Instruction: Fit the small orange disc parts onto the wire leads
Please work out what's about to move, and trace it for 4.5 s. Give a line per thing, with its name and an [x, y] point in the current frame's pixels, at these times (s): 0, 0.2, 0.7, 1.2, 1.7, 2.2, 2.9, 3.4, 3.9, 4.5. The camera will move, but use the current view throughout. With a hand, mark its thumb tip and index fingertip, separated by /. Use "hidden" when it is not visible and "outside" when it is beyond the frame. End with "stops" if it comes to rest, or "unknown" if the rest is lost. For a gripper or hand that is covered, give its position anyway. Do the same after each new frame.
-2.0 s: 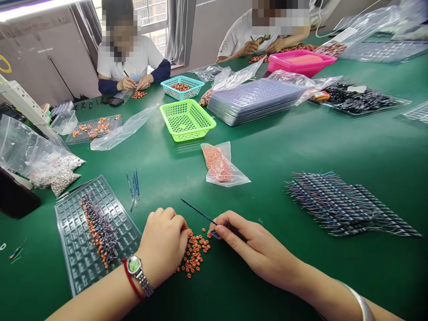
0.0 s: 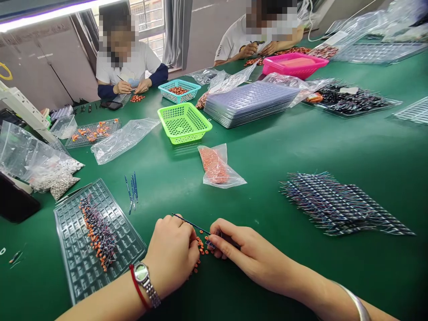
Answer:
thin dark blue strip with wire leads: [195, 226] [195, 225] [202, 214] [208, 207] [209, 206] [211, 205] [210, 205] [189, 232] [189, 237] [194, 226]
left hand: [191, 240]/[192, 246] [189, 239]/[191, 244] [198, 240]/[198, 248] [198, 239]/[199, 243] [198, 240]/[198, 248] [206, 248]/[205, 255] [178, 246]/[182, 247] [174, 260]/[179, 260] [190, 249]/[192, 246] [202, 265]/[198, 241]
right hand: [208, 236]/[216, 250] [207, 235]/[215, 248] [212, 225]/[217, 237] [220, 220]/[221, 231] [223, 219]/[223, 229] [226, 219]/[225, 228] [222, 219]/[223, 231] [204, 241]/[206, 255] [206, 244]/[209, 258] [209, 236]/[211, 247]

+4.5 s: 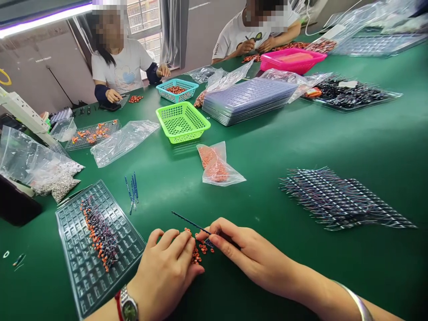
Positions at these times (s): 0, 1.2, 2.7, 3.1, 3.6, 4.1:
thin dark blue strip with wire leads: [194, 225] [204, 208] [215, 199] [195, 224] [188, 235] [194, 224]
left hand: [203, 263]/[199, 240] [194, 244]/[197, 246] [188, 251]/[191, 259] [187, 258]/[188, 265] [192, 267]/[197, 267] [194, 264]/[201, 259]
right hand: [210, 234]/[212, 245] [218, 220]/[220, 232] [228, 213]/[228, 224] [212, 234]/[216, 249] [203, 242]/[212, 258] [209, 233]/[213, 248]

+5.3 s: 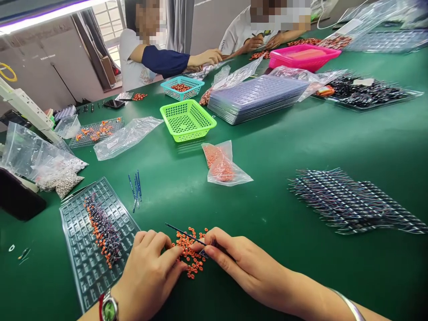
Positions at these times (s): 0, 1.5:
thin dark blue strip with wire leads: [189, 236] [182, 254]
left hand: [180, 260]/[186, 252] [189, 279]/[188, 270]
right hand: [207, 243]/[211, 259] [202, 260]/[194, 268]

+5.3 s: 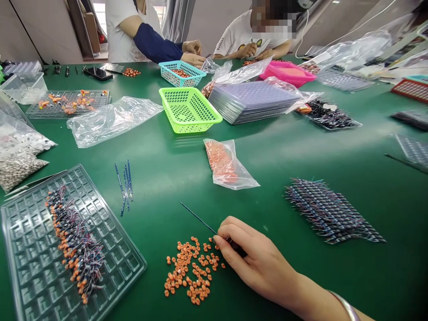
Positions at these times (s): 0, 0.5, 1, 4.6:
thin dark blue strip with wire leads: [202, 221] [201, 221] [208, 231] [235, 258]
right hand: [221, 236]/[225, 253] [221, 235]/[226, 253] [233, 249]/[244, 273] [290, 304]/outside

